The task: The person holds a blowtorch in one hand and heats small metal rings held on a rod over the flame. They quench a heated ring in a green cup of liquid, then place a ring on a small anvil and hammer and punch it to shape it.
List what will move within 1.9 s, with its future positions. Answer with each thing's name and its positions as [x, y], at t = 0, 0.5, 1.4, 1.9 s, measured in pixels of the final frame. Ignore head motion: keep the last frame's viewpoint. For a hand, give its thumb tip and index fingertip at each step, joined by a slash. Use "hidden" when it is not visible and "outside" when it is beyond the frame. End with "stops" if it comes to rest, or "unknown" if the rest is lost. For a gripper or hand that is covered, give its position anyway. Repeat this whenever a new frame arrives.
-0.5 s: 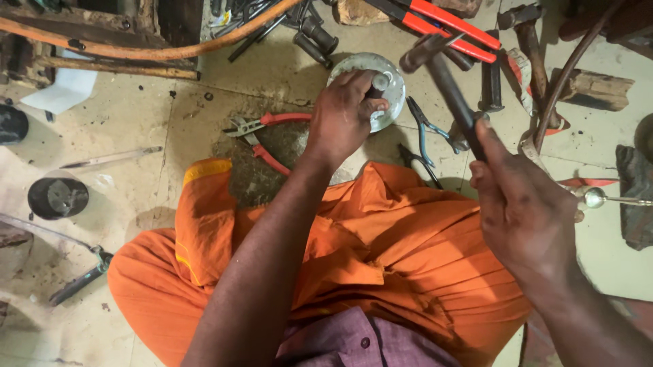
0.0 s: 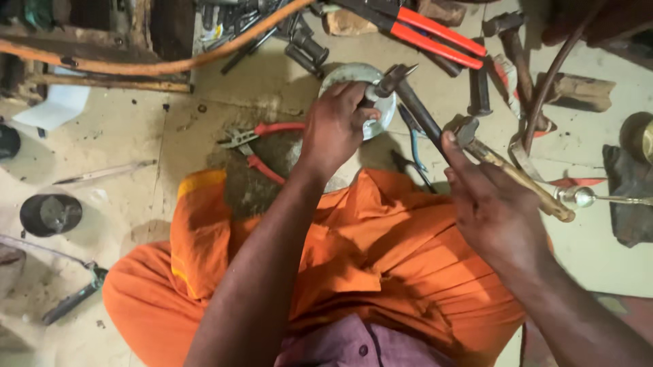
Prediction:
small hammer with black handle: [431, 129] [457, 165] [406, 240] [406, 240]
steel punch: [371, 94] [365, 88] [330, 109] [324, 113]
left hand: [375, 113]/[365, 105] [371, 101]/[367, 81] [346, 118]/[340, 108] [339, 119]/[334, 110]
right hand: [453, 179]/[448, 135] [455, 208]/[461, 165] [367, 130]/[367, 109] [371, 116]/[374, 111]

